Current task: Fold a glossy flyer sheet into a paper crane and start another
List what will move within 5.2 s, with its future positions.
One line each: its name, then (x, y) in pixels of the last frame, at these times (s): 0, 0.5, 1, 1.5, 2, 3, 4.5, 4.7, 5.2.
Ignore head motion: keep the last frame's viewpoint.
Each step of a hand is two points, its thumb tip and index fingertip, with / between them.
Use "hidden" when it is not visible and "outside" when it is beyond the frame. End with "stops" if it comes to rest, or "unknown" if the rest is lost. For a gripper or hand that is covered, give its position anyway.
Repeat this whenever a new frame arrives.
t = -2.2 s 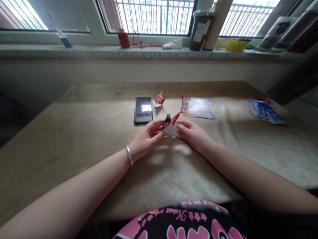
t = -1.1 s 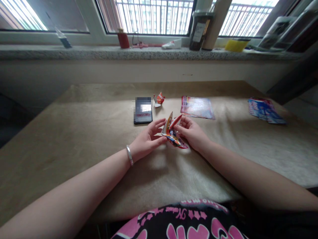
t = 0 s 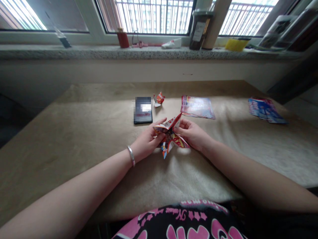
partly folded glossy flyer sheet: (170, 134) (170, 134) (169, 132) (171, 132) (169, 129) (168, 129) (167, 119) (166, 120) (166, 123)
left hand: (167, 135)/(167, 120) (165, 133)/(161, 120) (165, 132)/(161, 127) (166, 132)/(161, 127) (161, 130)/(160, 123) (163, 137)/(166, 132) (161, 127)/(155, 128) (160, 126)/(154, 127) (163, 129)/(157, 128)
right hand: (174, 129)/(172, 124) (172, 130)/(176, 131) (176, 130)/(181, 130) (179, 130)/(183, 129) (174, 126)/(181, 126) (176, 133)/(174, 133) (178, 126)/(180, 127) (177, 125)/(177, 126) (174, 126)/(177, 128)

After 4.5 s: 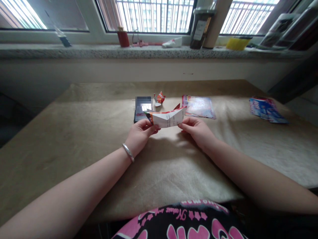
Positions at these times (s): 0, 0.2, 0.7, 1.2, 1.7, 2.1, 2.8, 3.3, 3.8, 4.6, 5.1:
partly folded glossy flyer sheet: (166, 118) (166, 119) (166, 122) (165, 119) (165, 118) (161, 114) (155, 119) (164, 119) (168, 125) (165, 119) (166, 120)
left hand: (161, 126)/(155, 127) (160, 125)/(154, 126) (163, 128)/(157, 127) (161, 126)/(153, 127) (160, 125)/(150, 121) (160, 128)/(155, 127) (152, 127)/(150, 115) (161, 130)/(158, 119) (159, 128)/(156, 117) (157, 124)/(152, 126) (159, 125)/(154, 126)
right hand: (178, 125)/(180, 126) (177, 124)/(177, 126) (174, 125)/(178, 127) (176, 121)/(181, 124) (175, 123)/(178, 125) (171, 127)/(177, 128) (170, 135)/(169, 125) (169, 136)/(168, 131) (177, 130)/(174, 129) (177, 123)/(177, 123) (175, 125)/(175, 126)

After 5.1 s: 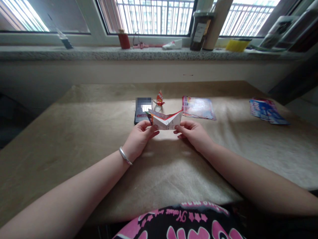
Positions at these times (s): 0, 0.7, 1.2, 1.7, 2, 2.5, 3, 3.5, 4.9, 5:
partly folded glossy flyer sheet: (166, 121) (165, 123) (165, 125) (165, 125) (166, 124) (170, 113) stops
left hand: (159, 126)/(154, 128) (162, 128)/(154, 130) (165, 130)/(157, 124) (166, 131)/(162, 128) (167, 132)/(163, 130) (174, 122)/(169, 122) (170, 118)/(168, 122) (175, 122)/(172, 123) (173, 122)/(168, 121) (172, 121)/(168, 120)
right hand: (175, 127)/(175, 128) (173, 128)/(174, 129) (172, 129)/(177, 124) (171, 129)/(174, 128) (170, 129)/(174, 131) (180, 114)/(177, 119) (178, 116)/(179, 119) (176, 119)/(177, 122) (173, 122)/(176, 123) (173, 121)/(177, 122)

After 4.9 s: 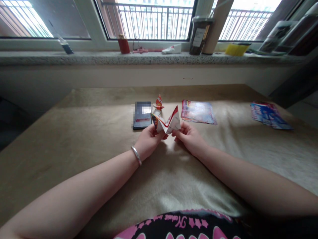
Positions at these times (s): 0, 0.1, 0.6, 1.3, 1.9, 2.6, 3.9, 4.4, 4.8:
partly folded glossy flyer sheet: (166, 123) (167, 123) (171, 124) (168, 124) (169, 127) (168, 128) (168, 133) stops
left hand: (171, 132)/(167, 130) (171, 131)/(166, 129) (171, 133)/(166, 132) (167, 129)/(163, 127) (170, 134)/(170, 130) (166, 128)/(162, 126) (168, 134)/(168, 134) (168, 135)/(171, 135) (167, 135)/(169, 133)
right hand: (172, 132)/(175, 132) (172, 131)/(176, 131) (170, 132)/(169, 130) (175, 128)/(174, 129) (169, 134)/(170, 131) (173, 129)/(175, 130) (171, 136)/(171, 136) (173, 138)/(172, 138) (171, 134)/(172, 134)

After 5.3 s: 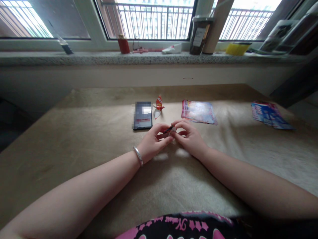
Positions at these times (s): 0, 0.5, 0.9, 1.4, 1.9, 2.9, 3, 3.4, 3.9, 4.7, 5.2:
left hand: (173, 138)/(172, 131) (168, 139)/(172, 128) (169, 138)/(169, 124) (165, 139)/(171, 137) (168, 141)/(171, 139) (170, 140)/(173, 140) (171, 141)/(173, 141) (171, 143)/(172, 143) (171, 141)/(172, 142) (171, 140)/(172, 141) (170, 136)/(172, 137)
right hand: (171, 134)/(173, 133) (171, 134)/(172, 131) (171, 138)/(172, 132) (172, 136)/(172, 129) (176, 142)/(174, 142) (177, 139)/(174, 141) (177, 140)/(175, 141) (177, 142)/(175, 144) (176, 144)/(176, 144) (176, 139)/(175, 140) (176, 139)/(175, 137)

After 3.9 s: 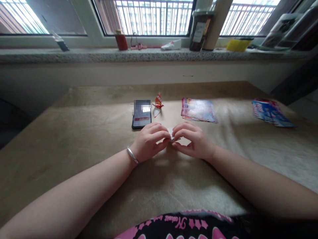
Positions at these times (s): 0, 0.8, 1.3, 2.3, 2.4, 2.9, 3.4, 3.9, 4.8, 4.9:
left hand: (169, 139)/(171, 141) (170, 139)/(171, 139) (168, 135)/(171, 135) (167, 142)/(171, 140) (167, 143)/(171, 140) (166, 149)/(175, 141) (166, 150)/(173, 141) (166, 150)/(173, 141) (169, 150)/(174, 134) (169, 150)/(173, 134)
right hand: (175, 143)/(175, 142) (175, 137)/(174, 138) (175, 137)/(174, 135) (176, 141)/(171, 142) (177, 141)/(172, 143) (179, 136)/(175, 140) (183, 136)/(177, 139) (176, 136)/(170, 131) (175, 132)/(172, 123) (176, 132)/(172, 123)

